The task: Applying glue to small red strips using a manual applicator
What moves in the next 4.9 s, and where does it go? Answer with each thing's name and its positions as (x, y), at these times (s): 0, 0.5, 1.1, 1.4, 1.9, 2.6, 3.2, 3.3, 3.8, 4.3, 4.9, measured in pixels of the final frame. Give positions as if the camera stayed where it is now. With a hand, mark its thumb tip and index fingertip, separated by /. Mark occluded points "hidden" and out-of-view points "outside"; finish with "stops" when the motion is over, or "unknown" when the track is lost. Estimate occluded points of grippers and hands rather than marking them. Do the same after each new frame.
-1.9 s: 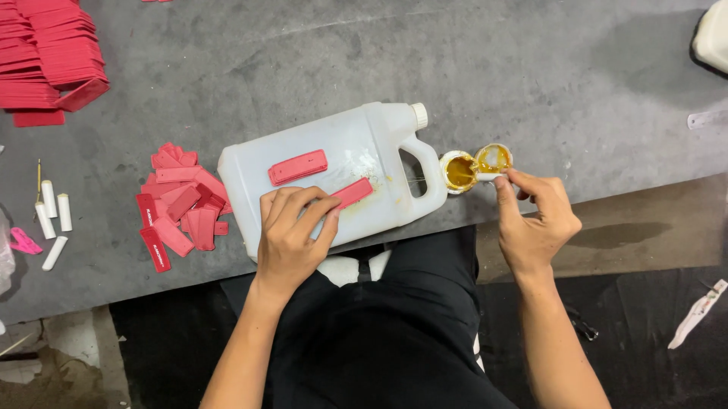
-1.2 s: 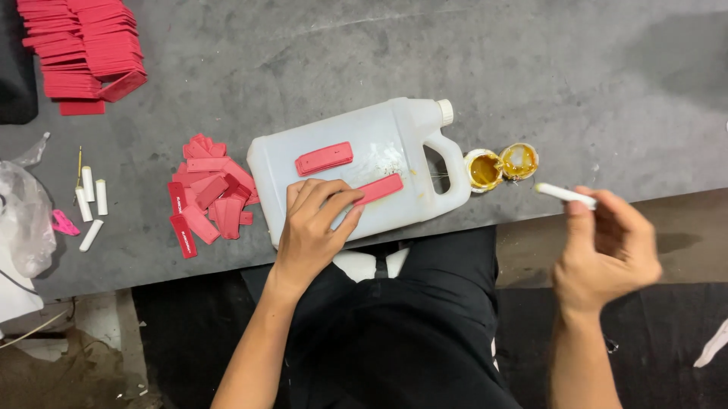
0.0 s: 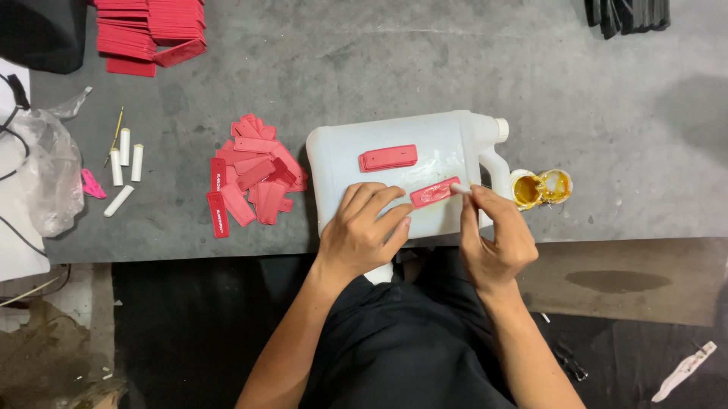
white glue applicator stick: (462, 189) (426, 197) (430, 197) (428, 192) (437, 188) (465, 181) (446, 191) (447, 190) (448, 182) (467, 185) (467, 190)
left hand: (408, 213)/(410, 209) (400, 212)/(401, 209) (394, 207)/(398, 208) (395, 205)/(397, 207) (395, 205)/(398, 209) (396, 205)/(399, 208) (405, 214)/(410, 208) stops
right hand: (472, 191)/(472, 194) (433, 199)/(434, 202) (441, 197)/(437, 199) (439, 193)/(435, 195) (447, 188)/(442, 188) (472, 183)/(468, 183) (458, 194)/(457, 198) (456, 192)/(453, 195) (457, 186)/(455, 189) (476, 185)/(475, 188) (477, 193)/(476, 195)

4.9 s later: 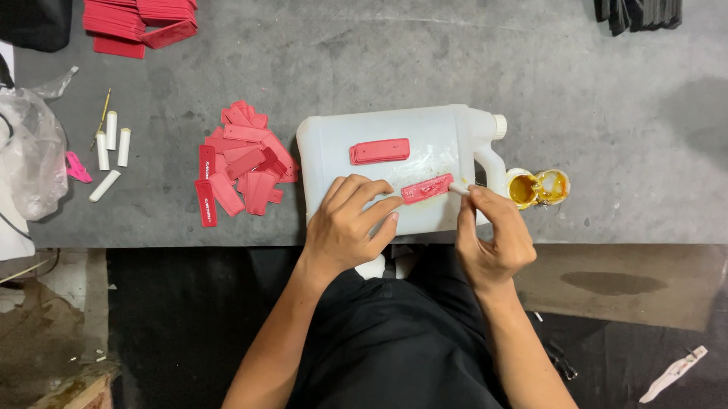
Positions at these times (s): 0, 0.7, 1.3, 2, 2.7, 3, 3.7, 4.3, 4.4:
white glue applicator stick: (461, 189) (437, 191) (409, 191) (410, 206) (424, 195) (460, 177) (462, 184) (465, 190) (466, 195)
left hand: (395, 208)/(401, 202) (391, 205)/(395, 200) (376, 197)/(390, 193) (370, 196)/(391, 193) (374, 199)/(394, 194) (380, 202)/(396, 199) (387, 208)/(401, 205) (392, 208)/(397, 204) (394, 208)/(399, 202)
right hand: (471, 192)/(470, 194) (448, 194)/(446, 198) (419, 193)/(415, 198) (419, 210)/(416, 216) (433, 197)/(432, 202) (471, 175)/(467, 177) (472, 183)/(472, 185) (473, 192)/(474, 194) (471, 197)/(471, 201)

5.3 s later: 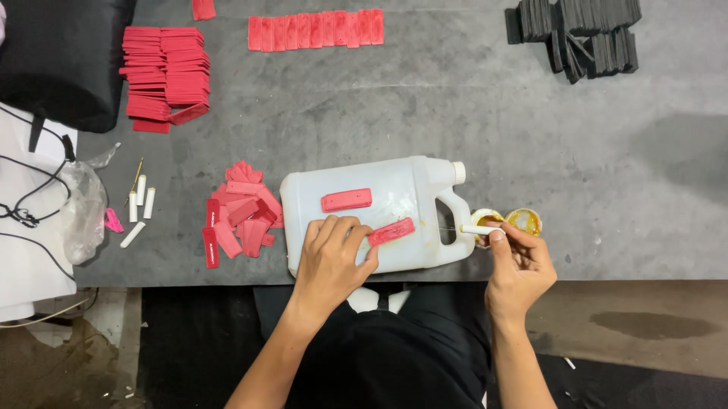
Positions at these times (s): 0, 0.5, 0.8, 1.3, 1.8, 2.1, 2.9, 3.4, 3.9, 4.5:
white glue applicator stick: (480, 229) (476, 212) (476, 208) (437, 245) (423, 271) (429, 270) (474, 157) (430, 37) (410, 26) (409, 36)
small red strip: (390, 232) (391, 236) (391, 247) (390, 236) (391, 247) (381, 241) (402, 49) (395, 20) stops
left hand: (373, 244)/(369, 234) (370, 245)/(371, 236) (358, 246)/(363, 246) (368, 237)/(366, 233) (369, 255)/(367, 241) (357, 245)/(360, 230) (384, 41)/(393, 28) (385, 7)/(392, 6) (384, 7)/(388, 12) outside/(389, 5)
right hand: (497, 231)/(506, 227) (492, 211)/(501, 207) (493, 210)/(500, 207) (448, 239)/(452, 230) (432, 261)/(432, 251) (440, 263)/(441, 252) (489, 151)/(488, 139) (444, 32)/(443, 25) (424, 19)/(423, 12) (422, 27)/(422, 20)

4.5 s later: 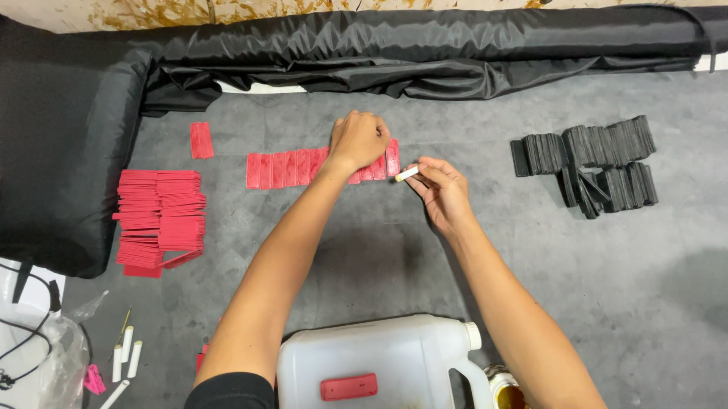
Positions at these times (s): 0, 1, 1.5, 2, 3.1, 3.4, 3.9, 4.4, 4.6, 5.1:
white glue applicator stick: (407, 174) (407, 181) (419, 195) (495, 369) outside outside outside outside outside outside
small red strip: (349, 386) (349, 386) (349, 386) (347, 385) outside outside outside outside outside outside
left hand: (384, 135)/(386, 139) (378, 129)/(386, 126) (312, 237)/(321, 231) outside/(333, 391) outside outside outside outside outside outside
right hand: (421, 167)/(420, 159) (422, 173)/(421, 165) (435, 191)/(435, 183) (515, 374)/(510, 359) outside (523, 408)/outside outside outside outside outside

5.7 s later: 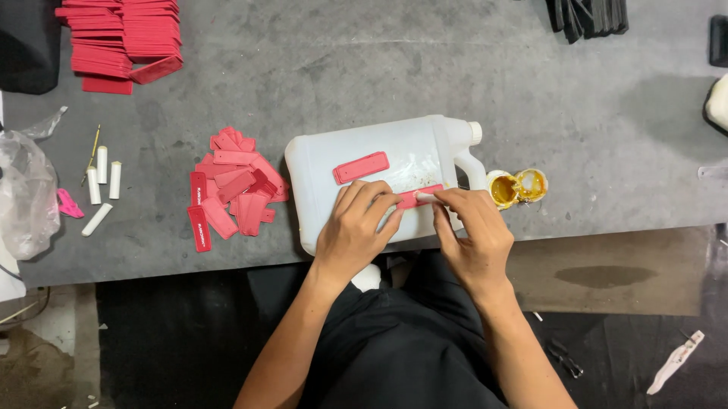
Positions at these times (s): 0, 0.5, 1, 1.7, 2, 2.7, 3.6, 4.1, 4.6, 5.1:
white glue applicator stick: (429, 197) (418, 197) (436, 199) (443, 198) (447, 194) (413, 204) (419, 199) (412, 219) (438, 201) (409, 209)
left hand: (401, 205)/(398, 200) (400, 205)/(397, 200) (399, 206)/(396, 199) (398, 206)/(395, 205) (397, 206)/(394, 205) (334, 197)/(348, 208) (341, 194)/(352, 209) stops
right hand: (438, 198)/(433, 193) (426, 198)/(429, 185) (436, 197)/(439, 189) (438, 195)/(445, 190) (446, 193)/(447, 184) (407, 202)/(407, 196) (419, 196)/(415, 190) (410, 220)/(408, 215) (438, 199)/(437, 195) (407, 210)/(407, 204)

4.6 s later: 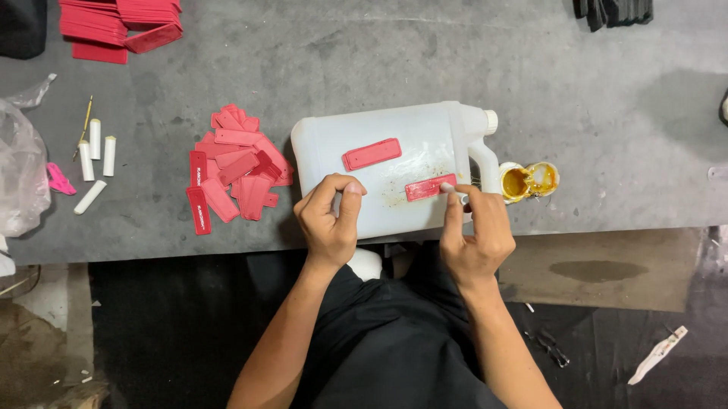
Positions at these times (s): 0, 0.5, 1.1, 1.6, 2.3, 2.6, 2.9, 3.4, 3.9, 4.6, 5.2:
white glue applicator stick: (454, 192) (423, 200) (422, 195) (463, 181) (418, 185) (436, 179) (448, 183) (445, 188) (440, 189) (405, 207) (443, 175)
small red strip: (431, 186) (431, 186) (406, 191) (406, 188) (408, 188) stops
left hand: (351, 179)/(361, 195) (349, 178)/(361, 193) (358, 181)/(368, 196) (388, 205)/(389, 187) (391, 198)/(395, 184) (391, 199)/(394, 183) (389, 198)/(392, 183) (389, 198)/(392, 182) (389, 197)/(391, 182) (360, 200)/(382, 176) (362, 202)/(388, 181)
right hand: (454, 190)/(452, 186) (421, 200)/(421, 194) (419, 194)/(418, 189) (471, 176)/(469, 170) (415, 183)/(413, 176) (433, 178)/(433, 172) (451, 180)/(448, 175) (444, 184)/(444, 180) (438, 187)/(436, 182) (404, 207)/(401, 202) (443, 171)/(442, 165)

